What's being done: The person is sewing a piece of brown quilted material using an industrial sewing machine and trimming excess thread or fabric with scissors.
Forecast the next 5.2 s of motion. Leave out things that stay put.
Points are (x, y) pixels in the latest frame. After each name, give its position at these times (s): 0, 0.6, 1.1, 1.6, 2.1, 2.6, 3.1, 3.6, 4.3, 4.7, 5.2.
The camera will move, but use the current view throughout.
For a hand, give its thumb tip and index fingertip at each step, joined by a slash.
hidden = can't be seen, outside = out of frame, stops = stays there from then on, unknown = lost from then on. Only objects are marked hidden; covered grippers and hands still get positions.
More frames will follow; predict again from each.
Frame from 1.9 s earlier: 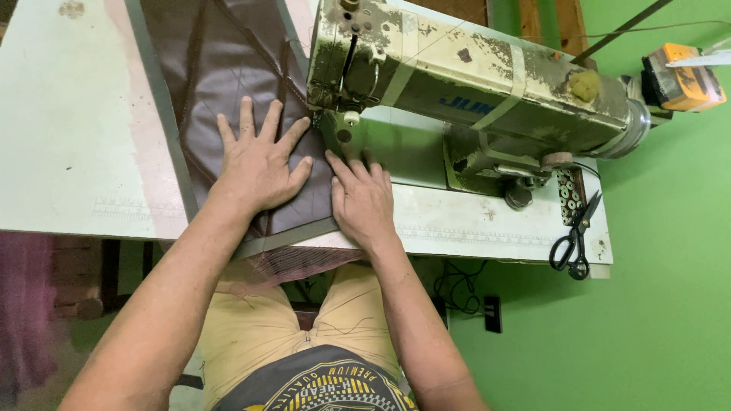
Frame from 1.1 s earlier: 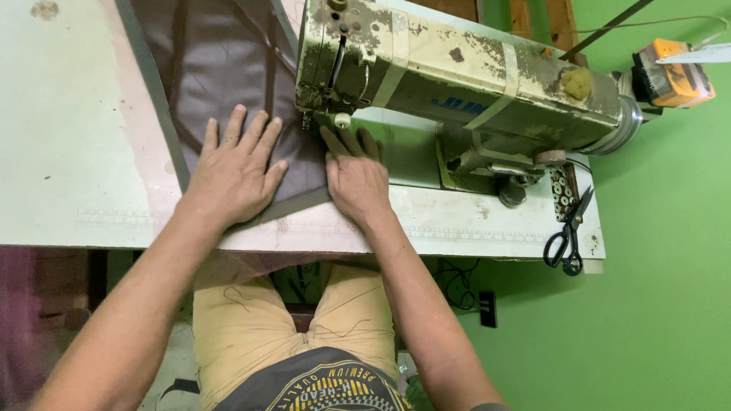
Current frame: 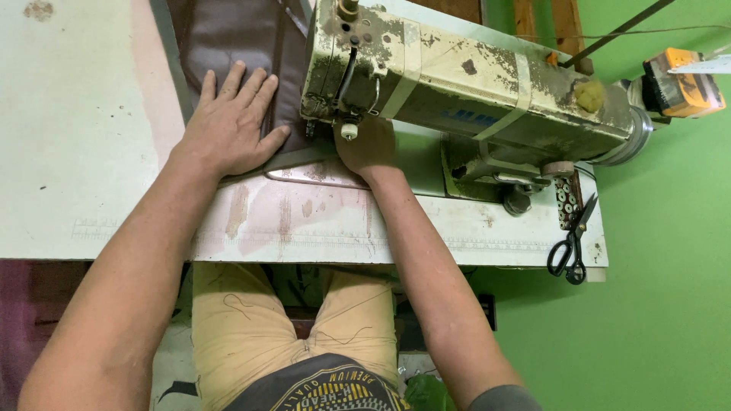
brown quilted panel with grey backing: (242, 51) (236, 43) (186, 264) (265, 258) (271, 260) (272, 239) (271, 213) (252, 188) (248, 162) (251, 146) (256, 121)
left hand: (291, 126)/(275, 76) (290, 103)/(272, 60) (272, 191)/(255, 193) (303, 190)/(289, 133) (304, 193)/(295, 142) (302, 178)/(295, 126) (310, 159)/(295, 95) (312, 194)/(291, 142) (304, 217)/(265, 129) (306, 210)/(269, 114) (301, 195)/(270, 128)
right hand: (335, 121)/(357, 142) (349, 137)/(365, 149) (356, 168)/(365, 175) (330, 168)/(339, 174) (323, 166)/(331, 179) (334, 157)/(324, 128) (334, 122)/(339, 118) (337, 127)/(357, 133) (348, 125)/(362, 137) (318, 167)/(341, 188) (326, 147)/(335, 133)

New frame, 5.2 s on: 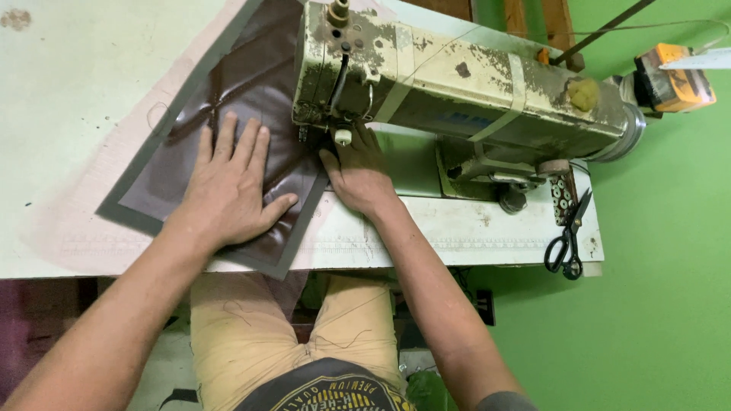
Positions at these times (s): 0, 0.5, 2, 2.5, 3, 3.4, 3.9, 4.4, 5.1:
brown quilted panel with grey backing: (249, 128) (246, 104) (214, 84) (219, 87) stops
left hand: (298, 202)/(264, 135) (299, 219)/(260, 121) (276, 159)/(269, 125) (268, 163)/(275, 151) (297, 204)/(281, 162) (315, 197)/(292, 167) (301, 177)/(291, 178) (266, 142)/(261, 149) (234, 126)/(238, 135)
right hand: (322, 152)/(330, 137) (328, 133)/(342, 138) (319, 171)/(315, 157) (328, 180)/(331, 167) (303, 162)/(308, 156) (316, 164)/(313, 166) (312, 181)/(315, 162) (307, 190)/(290, 173) (304, 199)/(278, 183)

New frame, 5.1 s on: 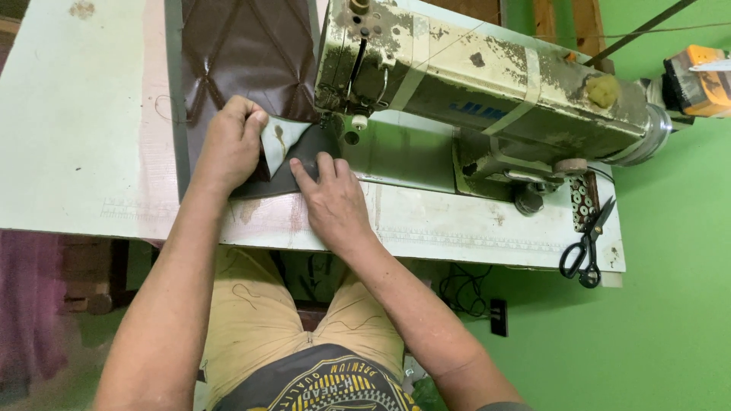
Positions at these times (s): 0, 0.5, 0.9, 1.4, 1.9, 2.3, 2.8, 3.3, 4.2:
brown quilted panel with grey backing: (246, 74) (245, 73) (245, 75) (245, 81) (241, 80) (241, 77) (233, 86) stops
left hand: (258, 110)/(262, 119) (253, 109)/(258, 116) (253, 109)/(258, 115) (290, 130)/(301, 141) (318, 180)/(313, 144) (311, 161)/(309, 142) (316, 182)/(320, 155) (314, 190)/(322, 171) (313, 193)/(324, 171)
right hand: (318, 182)/(295, 166) (316, 187)/(296, 166) (308, 190)/(290, 172) (353, 179)/(337, 157) (327, 163)/(334, 140) (326, 168)/(319, 147) (341, 173)/(348, 159) (511, 198)/(524, 186) (495, 202)/(505, 191)

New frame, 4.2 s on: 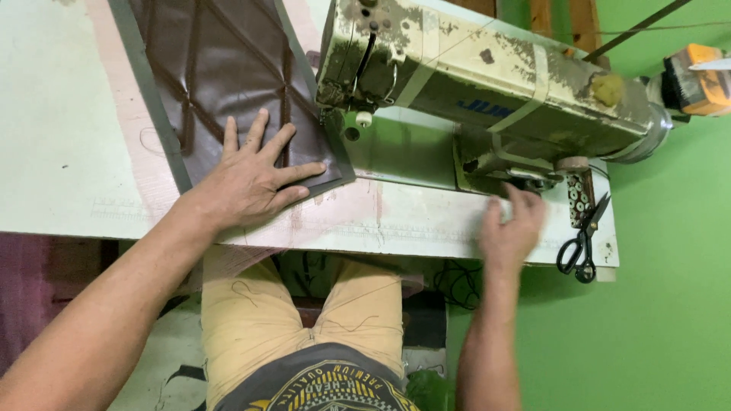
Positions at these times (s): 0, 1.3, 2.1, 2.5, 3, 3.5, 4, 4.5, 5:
brown quilted panel with grey backing: (228, 82) (218, 82) (231, 78) (229, 75) (245, 60) (248, 60) (239, 56) (217, 50) (258, 265)
left hand: (312, 192)/(323, 170) (303, 173)/(309, 148) (307, 146)/(318, 116) (309, 145)/(317, 113) (305, 119)/(315, 83) (278, 147)/(270, 86) (282, 136)/(268, 76) (286, 128)/(258, 76) (288, 201)/(300, 182)
right hand: (495, 200)/(505, 189) (351, 192)/(333, 170) (331, 171)/(328, 141) (333, 174)/(330, 145) (338, 163)/(331, 134) (348, 164)/(335, 135) (351, 154)/(340, 126) (367, 145)/(357, 136) (364, 172)/(357, 154)

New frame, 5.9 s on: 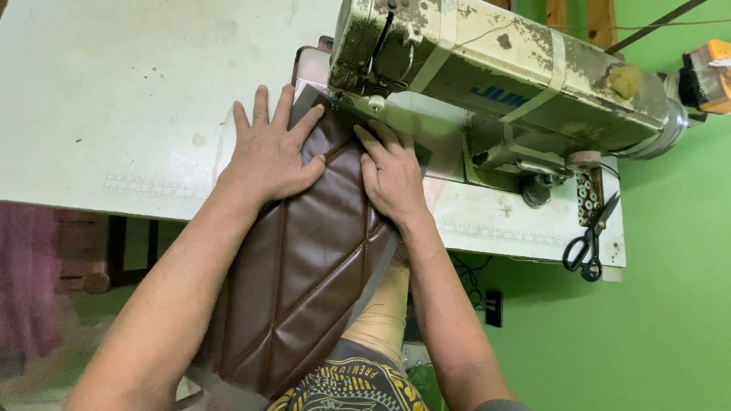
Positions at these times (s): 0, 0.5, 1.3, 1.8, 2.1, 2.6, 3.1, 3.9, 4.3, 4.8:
brown quilted panel with grey backing: (306, 245) (308, 237) (307, 237) (305, 230) (304, 215) (308, 191) (300, 177) stops
left hand: (323, 164)/(318, 113) (325, 145)/(321, 101) (317, 148)/(319, 107) (318, 143)/(321, 100) (322, 123)/(324, 80) (323, 98)/(324, 57) (315, 126)/(310, 94) (329, 241)/(336, 195) (335, 261)/(326, 211) (319, 251)/(312, 218)
right hand: (360, 152)/(349, 129) (362, 152)/(356, 123) (360, 150)/(350, 123) (360, 146)/(353, 119) (364, 130)/(357, 104) (363, 110)/(373, 122) (365, 112)/(380, 123) (526, 199)/(543, 191) (458, 190)/(464, 172) (346, 158)/(331, 137)

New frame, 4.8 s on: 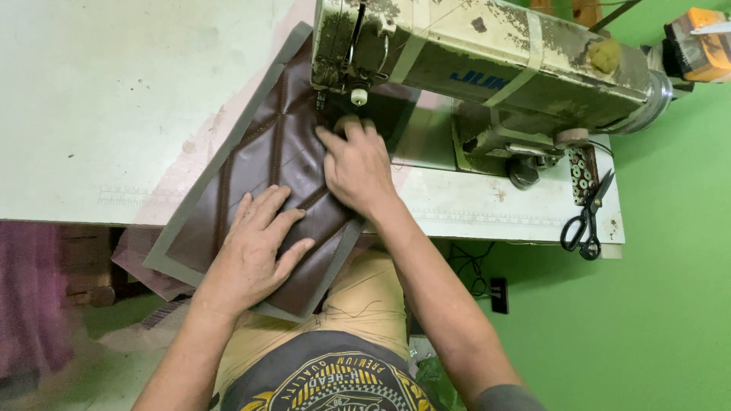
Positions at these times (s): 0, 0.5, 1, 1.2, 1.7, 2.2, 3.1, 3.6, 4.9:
brown quilted panel with grey backing: (288, 171) (288, 171) (288, 168) (289, 165) (287, 139) (287, 117) (287, 78) (284, 61) (286, 17)
left hand: (312, 247)/(303, 215) (289, 229)/(298, 216) (293, 236)/(301, 185) (297, 229)/(299, 178) (300, 211)/(293, 152) (307, 194)/(291, 128) (309, 185)/(285, 109) (309, 176)/(283, 96) (310, 111)/(287, 34)
right hand: (333, 153)/(318, 134) (324, 280)/(303, 260) (349, 200)/(355, 169) (347, 194)/(354, 164) (348, 166)/(353, 138) (351, 142)/(364, 162) (356, 103)/(365, 98) (366, 110)/(381, 121) (369, 76)/(369, 83)

